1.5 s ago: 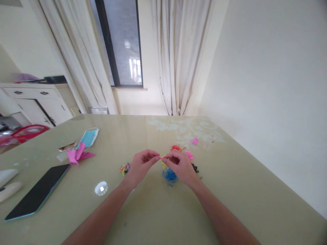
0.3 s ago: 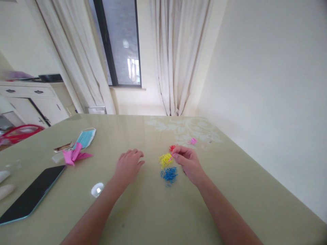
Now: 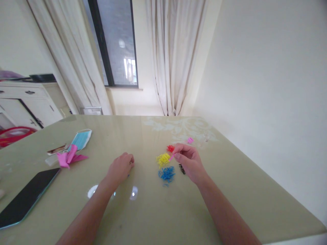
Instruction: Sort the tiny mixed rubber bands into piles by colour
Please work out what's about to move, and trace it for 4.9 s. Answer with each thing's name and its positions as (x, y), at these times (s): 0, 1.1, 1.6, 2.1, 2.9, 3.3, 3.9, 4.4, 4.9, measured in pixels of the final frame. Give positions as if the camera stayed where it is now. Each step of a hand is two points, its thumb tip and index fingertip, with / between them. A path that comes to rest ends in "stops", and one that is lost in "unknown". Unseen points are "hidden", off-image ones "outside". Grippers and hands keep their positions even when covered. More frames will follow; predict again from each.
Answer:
pink rubber band: hidden (156, 161) (156, 161) (166, 156) (181, 155) hidden hidden hidden hidden
yellow rubber band: hidden hidden hidden hidden hidden (149, 159) (157, 163) (169, 156) (162, 158)
left hand: (130, 164)/(132, 165) (158, 161)/(155, 161) (157, 160)/(155, 161) (140, 163)/(139, 159) (134, 158)/(135, 160) (149, 156)/(148, 157) (159, 164)/(157, 163) (155, 162)/(154, 161) (155, 160)/(153, 160)
right hand: (173, 154)/(173, 156) (155, 162)/(156, 163) (157, 162)/(156, 162) (167, 154)/(166, 157) (184, 153)/(184, 158) (172, 152)/(174, 156) (159, 161)/(159, 162) (170, 154)/(171, 156) (164, 155)/(163, 157)

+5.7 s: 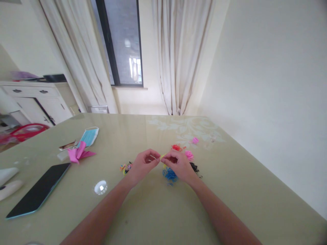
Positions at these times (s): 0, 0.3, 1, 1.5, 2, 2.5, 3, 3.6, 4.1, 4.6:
yellow rubber band: (161, 159) (160, 160) (162, 158) (162, 158) (172, 153) (168, 157) hidden hidden hidden hidden
red rubber band: hidden hidden hidden hidden hidden hidden hidden hidden (151, 154) (169, 154)
left hand: (162, 159)/(159, 158) (162, 158)/(160, 157) (163, 159)/(161, 158) (162, 158)/(161, 158) (136, 162)/(134, 160) (137, 158)/(138, 160) (139, 152)/(138, 155) (138, 151)/(139, 153) (152, 152)/(149, 150) (154, 154)/(154, 155)
right hand: (161, 159)/(162, 162) (160, 162)/(161, 164) (164, 157)/(163, 159) (164, 157)/(163, 159) (173, 152)/(174, 155) (169, 156)/(169, 157) (165, 159)/(164, 159) (163, 161)/(162, 161) (161, 159)/(161, 159) (170, 154)/(169, 156)

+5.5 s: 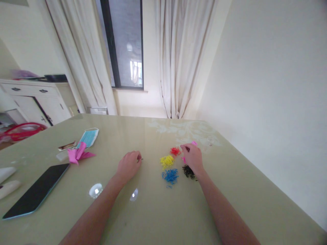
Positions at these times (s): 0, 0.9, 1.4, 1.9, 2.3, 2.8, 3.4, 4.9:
black rubber band: (142, 159) (157, 158) (171, 152) (181, 155) (187, 170) hidden hidden hidden
black rubber band: hidden hidden hidden hidden hidden (141, 152) (160, 161) hidden
left hand: (139, 158)/(140, 160) (156, 157)/(154, 158) (147, 158)/(146, 156) (131, 164)/(133, 166) (132, 160)/(134, 162) (143, 150)/(142, 150) (160, 161)/(158, 161) (142, 155)/(142, 157)
right hand: (181, 145)/(180, 149) (166, 157)/(165, 159) (172, 153)/(171, 157) (183, 156)/(184, 161) (188, 169)/(199, 173) (170, 159)/(174, 165) (162, 163)/(162, 165) (178, 163)/(185, 169)

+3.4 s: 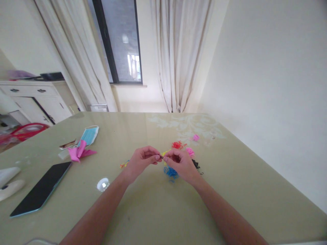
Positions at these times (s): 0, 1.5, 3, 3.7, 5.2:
left hand: (162, 157)/(160, 156) (143, 151)/(144, 153) (147, 155)/(148, 157) (162, 159)/(161, 154) (160, 156)/(159, 155)
right hand: (164, 158)/(164, 160) (180, 157)/(187, 163) (190, 145)/(190, 148) (166, 157)/(165, 158) (164, 155)/(165, 157)

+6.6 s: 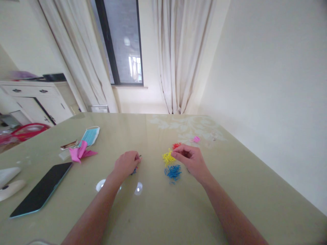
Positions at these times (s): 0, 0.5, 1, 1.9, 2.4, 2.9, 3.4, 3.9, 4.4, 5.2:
pink rubber band: hidden hidden (160, 158) (189, 143) hidden hidden hidden hidden hidden hidden
red rubber band: hidden hidden hidden hidden (160, 159) (174, 152) (180, 145) hidden hidden hidden
black rubber band: hidden hidden hidden hidden hidden hidden hidden (156, 157) (163, 156) (185, 153)
left hand: (138, 159)/(137, 162) (139, 158)/(139, 160) (160, 158)/(158, 160) (141, 159)/(143, 161) (160, 159)/(159, 158) (157, 157)/(156, 157) (138, 155)/(140, 157) (155, 155)/(156, 156) (160, 158)/(160, 157) (138, 167)/(139, 164)
right hand: (171, 154)/(173, 157) (168, 155)/(167, 157) (161, 158)/(161, 159) (191, 144)/(190, 145) (181, 149)/(180, 151) (174, 152)/(174, 154) (181, 143)/(180, 144) (179, 145)/(178, 148) (165, 157)/(165, 159) (187, 154)/(188, 158)

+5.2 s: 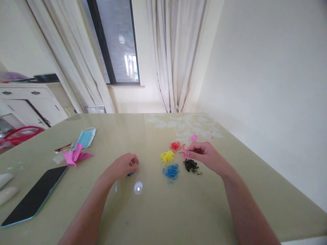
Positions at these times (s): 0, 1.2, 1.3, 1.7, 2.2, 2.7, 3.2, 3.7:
pink rubber band: hidden (159, 159) (161, 161) (169, 156) (189, 148) hidden hidden hidden
left hand: (136, 167)/(137, 164) (160, 160)/(158, 157) (161, 162)/(159, 158) (155, 159)/(155, 157) (141, 160)/(143, 161) (158, 156)/(156, 156) (160, 158)/(158, 158) (163, 162)/(160, 162)
right hand: (184, 153)/(186, 157) (162, 160)/(162, 159) (162, 160)/(162, 162) (168, 155)/(170, 158) (188, 147)/(189, 151) (175, 151)/(175, 153) (161, 161)/(162, 161) (165, 156)/(166, 159)

